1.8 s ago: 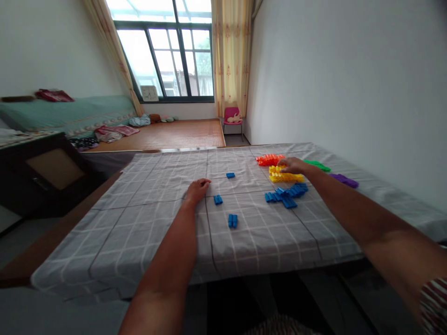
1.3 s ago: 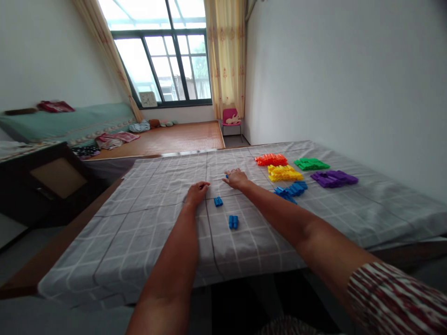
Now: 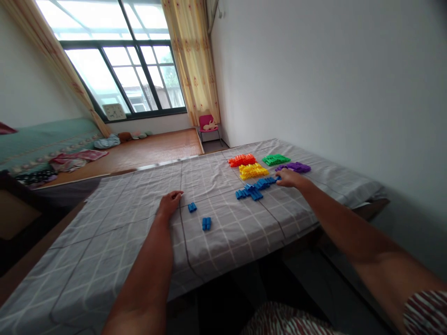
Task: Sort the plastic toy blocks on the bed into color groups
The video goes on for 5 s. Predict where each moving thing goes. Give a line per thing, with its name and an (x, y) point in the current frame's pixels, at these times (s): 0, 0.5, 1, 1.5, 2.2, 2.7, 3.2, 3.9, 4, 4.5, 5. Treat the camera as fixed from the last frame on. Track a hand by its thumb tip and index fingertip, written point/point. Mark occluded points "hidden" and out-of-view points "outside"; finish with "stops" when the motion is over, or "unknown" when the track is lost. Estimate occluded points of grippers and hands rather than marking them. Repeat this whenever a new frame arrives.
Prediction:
blue toy block: (207, 223) (207, 223) (208, 222) (232, 187) (258, 184) hidden hidden hidden hidden hidden hidden
blue toy block: (192, 207) (192, 207) (192, 207) (192, 207) (192, 207) (194, 208) (244, 187) hidden hidden hidden hidden
left hand: (181, 195)/(183, 193) (181, 195)/(184, 194) (181, 196)/(184, 194) (181, 196)/(185, 193) (182, 195)/(184, 194) (182, 196)/(186, 194) (182, 196)/(185, 194) (186, 199)/(186, 196) (189, 199)/(187, 195) (192, 200)/(191, 195) (199, 194)/(201, 189)
right hand: (278, 183)/(275, 177) (275, 180)/(262, 172) (207, 230)/(202, 222) (229, 191)/(225, 191) (260, 186)/(253, 180) (196, 214)/(189, 208) (245, 193)/(240, 187) (281, 177)/(277, 181) (281, 177)/(277, 180) (280, 180)/(278, 182) (282, 185)/(282, 185)

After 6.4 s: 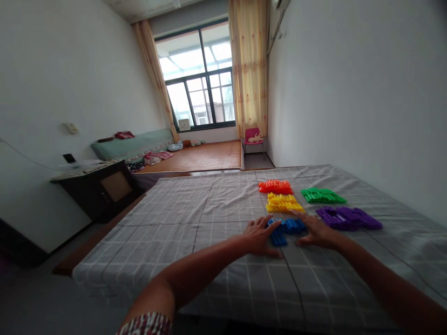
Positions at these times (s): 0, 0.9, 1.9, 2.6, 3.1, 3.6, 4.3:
bunch of blue toy blocks: (286, 229) (220, 207) (219, 213) stops
bunch of purple toy blocks: (349, 219) (349, 219) (333, 213) (241, 216) (237, 219) stops
bunch of yellow toy blocks: (284, 203) (284, 203) (284, 203) (227, 199) (191, 201) stops
bunch of orange toy blocks: (275, 187) (275, 187) (275, 187) (275, 187) (275, 187) (276, 186) (229, 198)
left hand: (281, 260)/(282, 222) (219, 203)/(214, 193) (214, 200)/(213, 198) (219, 203)/(219, 198) (213, 200)/(214, 195) (214, 199)/(215, 195) (213, 200)/(211, 193)
right hand: (298, 241)/(289, 212) (229, 202)/(229, 197) (344, 227)/(338, 202) (244, 208)/(244, 193) (235, 186)/(234, 181) (271, 175)/(274, 180) (219, 188)/(221, 183)

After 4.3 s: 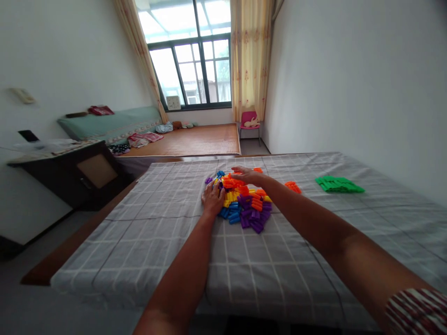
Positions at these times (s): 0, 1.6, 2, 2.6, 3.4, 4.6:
bunch of purple toy blocks: (254, 215) (231, 201) (231, 201) (209, 206) (213, 204) (202, 207)
bunch of orange toy blocks: (240, 186) (229, 182) (229, 182) (229, 182) (229, 182) (221, 180)
bunch of green toy blocks: (339, 185) hidden hidden (239, 184) (263, 195) (236, 187)
left hand: (223, 189)/(220, 181) (267, 223)/(273, 216) (265, 226)/(271, 218) (236, 198)/(238, 194) (252, 218)/(255, 214) (237, 203)/(238, 203)

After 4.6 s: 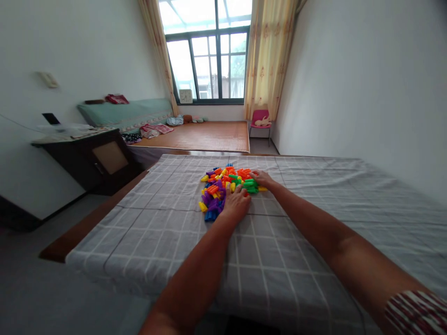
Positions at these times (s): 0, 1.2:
left hand: (249, 202)/(250, 202) (262, 218)/(267, 215)

